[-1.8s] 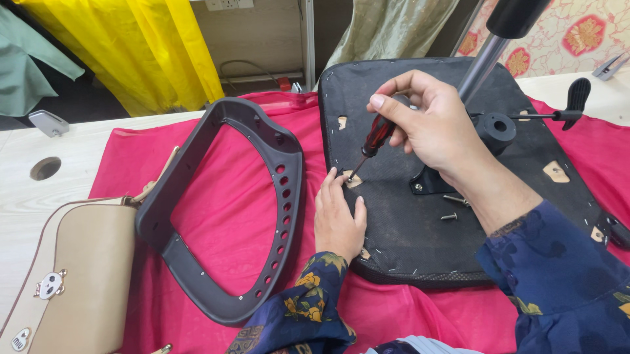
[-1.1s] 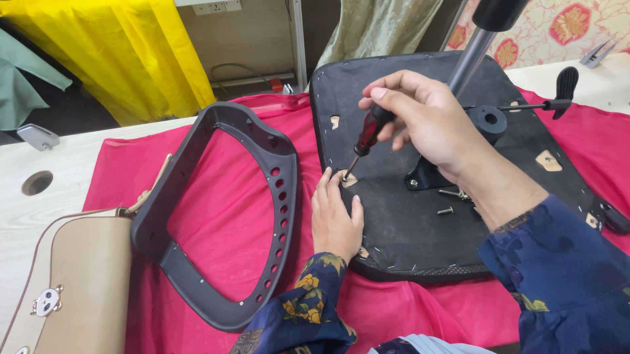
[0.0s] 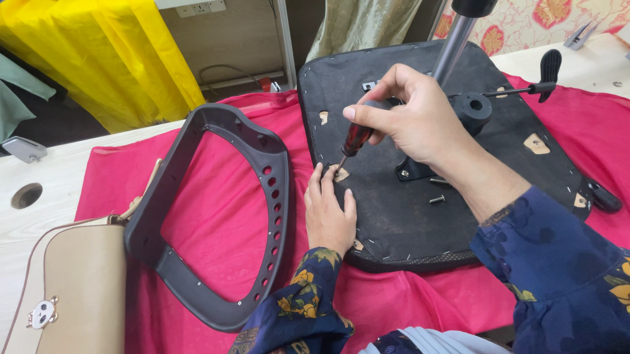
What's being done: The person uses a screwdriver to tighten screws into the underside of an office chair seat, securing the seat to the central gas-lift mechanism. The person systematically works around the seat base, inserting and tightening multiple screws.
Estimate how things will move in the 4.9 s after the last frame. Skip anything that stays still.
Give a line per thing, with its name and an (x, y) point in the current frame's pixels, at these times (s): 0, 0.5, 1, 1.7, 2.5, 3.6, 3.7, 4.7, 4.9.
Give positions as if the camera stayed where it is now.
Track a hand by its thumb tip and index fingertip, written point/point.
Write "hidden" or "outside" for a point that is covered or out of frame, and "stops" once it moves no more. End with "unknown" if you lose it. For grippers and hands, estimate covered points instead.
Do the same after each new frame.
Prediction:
right hand: (350, 110)/(370, 101) (363, 88)/(352, 78) (349, 95)/(350, 90) (364, 96)/(370, 88) (349, 93)/(351, 94) (352, 94)/(354, 88) (345, 99)/(362, 96) (353, 104)/(370, 99) (362, 97)/(362, 93)

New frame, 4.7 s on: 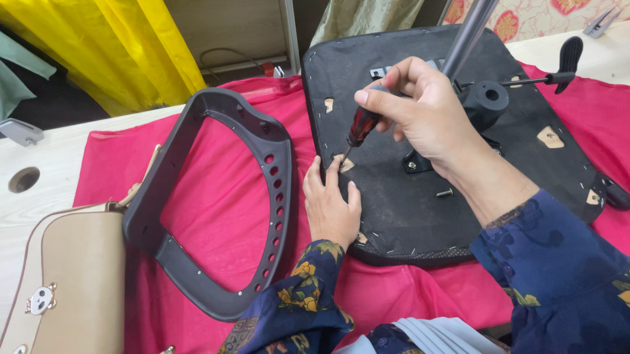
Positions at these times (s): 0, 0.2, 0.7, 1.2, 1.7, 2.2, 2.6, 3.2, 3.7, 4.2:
right hand: (365, 93)/(382, 87) (374, 85)/(374, 81) (368, 82)/(374, 80) (364, 70)/(363, 79) (367, 87)/(384, 83) (391, 68)/(369, 61) (364, 80)/(384, 74) (376, 78)/(367, 64) (385, 76)/(371, 67) (360, 92)/(384, 84)

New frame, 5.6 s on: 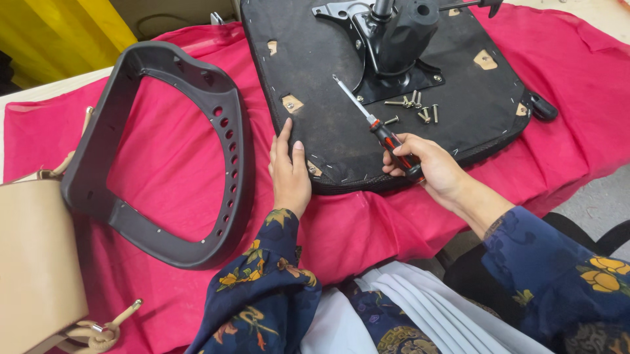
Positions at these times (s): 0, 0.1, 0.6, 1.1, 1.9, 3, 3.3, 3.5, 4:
red and black screwdriver: (383, 133) (384, 131) (399, 131) (480, 115) (565, 100) (547, 100) (545, 100) (542, 104) (541, 97)
silver screw: (392, 121) (392, 121) (413, 109) (435, 96) hidden (521, 111) stops
left hand: (297, 145)/(288, 120) (298, 145)/(289, 122) (385, 133)/(386, 105) (427, 99)/(425, 96) (543, 109)/(542, 104) (523, 113)/(522, 108) (523, 111)/(525, 105) (525, 117)/(526, 103) (528, 109)/(528, 102)
right hand: (399, 147)/(385, 149) (402, 146)/(387, 145) (402, 163)/(397, 147) (472, 143)/(469, 127) (541, 111)/(551, 112) (525, 111)/(533, 112) (525, 111)/(531, 111) (522, 114)/(531, 114) (524, 108)/(528, 108)

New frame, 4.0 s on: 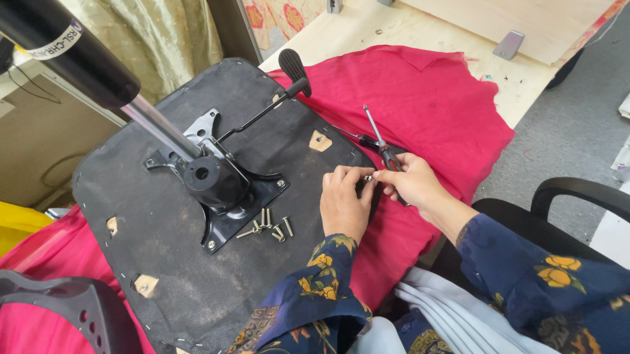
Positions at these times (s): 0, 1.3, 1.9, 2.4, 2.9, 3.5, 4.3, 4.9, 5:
red and black screwdriver: (386, 153) (398, 134) (404, 135) (399, 132) (392, 138) (396, 136) (395, 134) (396, 127) (393, 126)
right hand: (376, 171)/(383, 164) (398, 115)/(401, 94) (401, 116)/(400, 101) (387, 112)/(396, 100) (393, 114)/(396, 105) (394, 112)/(399, 102) (395, 116)/(401, 85) (400, 94)/(402, 53) (407, 92)/(392, 48)

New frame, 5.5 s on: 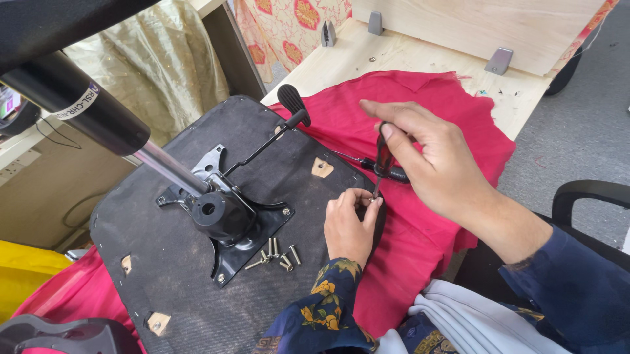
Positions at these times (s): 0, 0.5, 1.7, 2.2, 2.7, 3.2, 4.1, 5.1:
right hand: (384, 128)/(364, 100) (377, 138)/(362, 122) (377, 139)/(362, 125) (378, 136)/(366, 115) (392, 134)/(371, 111) (393, 132)/(375, 107) (377, 134)/(367, 117) (384, 135)/(369, 111)

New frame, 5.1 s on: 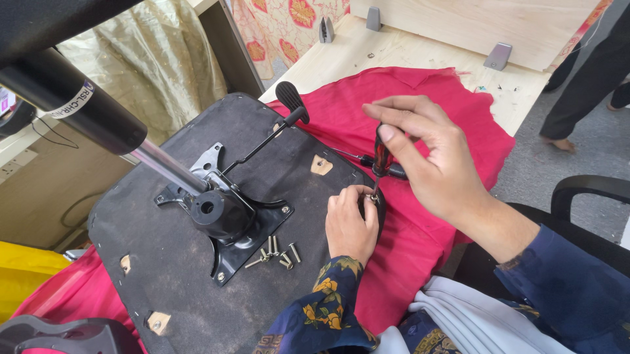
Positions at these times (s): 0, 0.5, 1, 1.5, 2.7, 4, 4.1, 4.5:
red and black screwdriver: (382, 159) (383, 158) (375, 160) (372, 157) (378, 150) (372, 152) (373, 154) (378, 145)
left hand: (369, 198)/(368, 193) (369, 198)/(369, 193) (374, 202)/(371, 191) (369, 233)/(354, 206) (330, 246)/(290, 235) (298, 249)/(283, 233) stops
right hand: (383, 131)/(368, 108) (391, 128)/(374, 108) (375, 133)/(360, 113) (370, 121)/(354, 109) (378, 114)/(352, 100) (369, 125)/(349, 102) (367, 126)/(350, 108) (377, 110)/(360, 97)

